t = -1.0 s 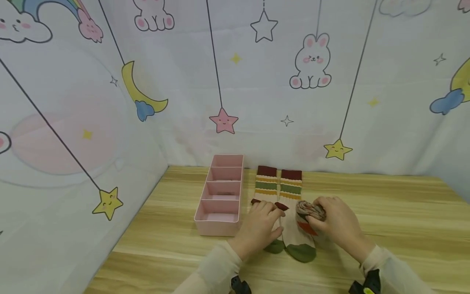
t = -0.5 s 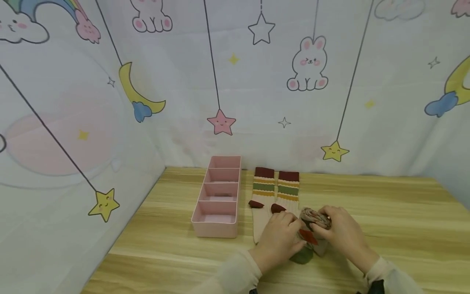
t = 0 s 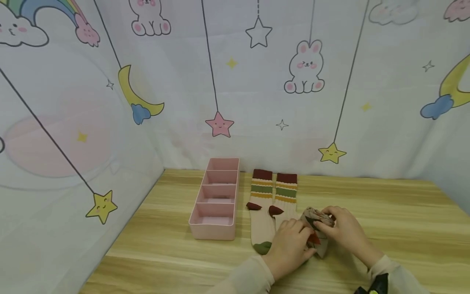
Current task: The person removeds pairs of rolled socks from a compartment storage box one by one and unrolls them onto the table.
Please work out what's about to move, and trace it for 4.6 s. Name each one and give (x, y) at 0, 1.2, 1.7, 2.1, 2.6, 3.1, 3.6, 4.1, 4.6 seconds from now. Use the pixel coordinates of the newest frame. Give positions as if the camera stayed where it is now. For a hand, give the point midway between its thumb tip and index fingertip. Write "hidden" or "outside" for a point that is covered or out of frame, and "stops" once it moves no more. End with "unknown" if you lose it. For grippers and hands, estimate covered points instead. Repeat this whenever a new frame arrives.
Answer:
pair of beige argyle socks: (316, 229) (320, 226) (319, 225) (318, 224) (318, 228) (318, 235) (318, 239) (317, 229) (316, 226)
left hand: (308, 240) (309, 234) (310, 232) (307, 228) (305, 225) (309, 232) (310, 231) (307, 217) (303, 214)
right hand: (311, 217) (317, 220) (315, 221) (314, 220) (314, 224) (315, 229) (317, 230) (318, 220) (315, 212)

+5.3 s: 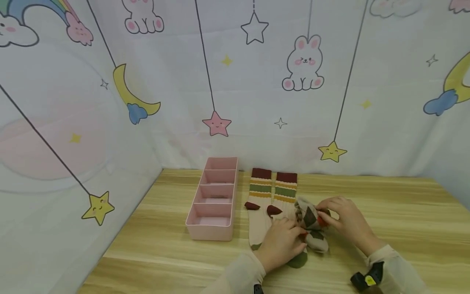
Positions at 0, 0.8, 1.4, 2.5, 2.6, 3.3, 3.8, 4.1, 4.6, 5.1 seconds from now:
left hand: (300, 237) (303, 244) (306, 246) (306, 253) stops
right hand: (312, 210) (312, 213) (309, 221) (318, 206) (318, 204) (316, 199) (312, 199) (311, 201) (313, 199) (316, 193)

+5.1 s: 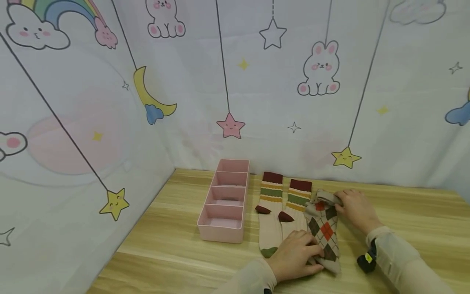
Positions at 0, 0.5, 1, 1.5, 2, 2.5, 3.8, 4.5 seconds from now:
right hand: (329, 199) (329, 193) (331, 188) (332, 186) (328, 184) (328, 185) (332, 181) (331, 186)

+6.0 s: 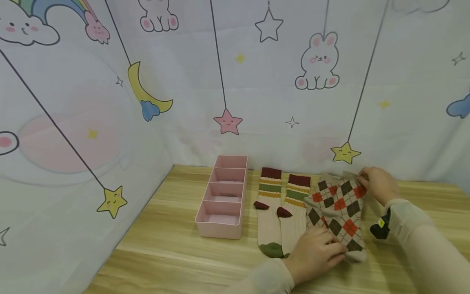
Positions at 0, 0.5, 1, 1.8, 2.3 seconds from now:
left hand: (340, 251) (353, 257) (352, 264) stops

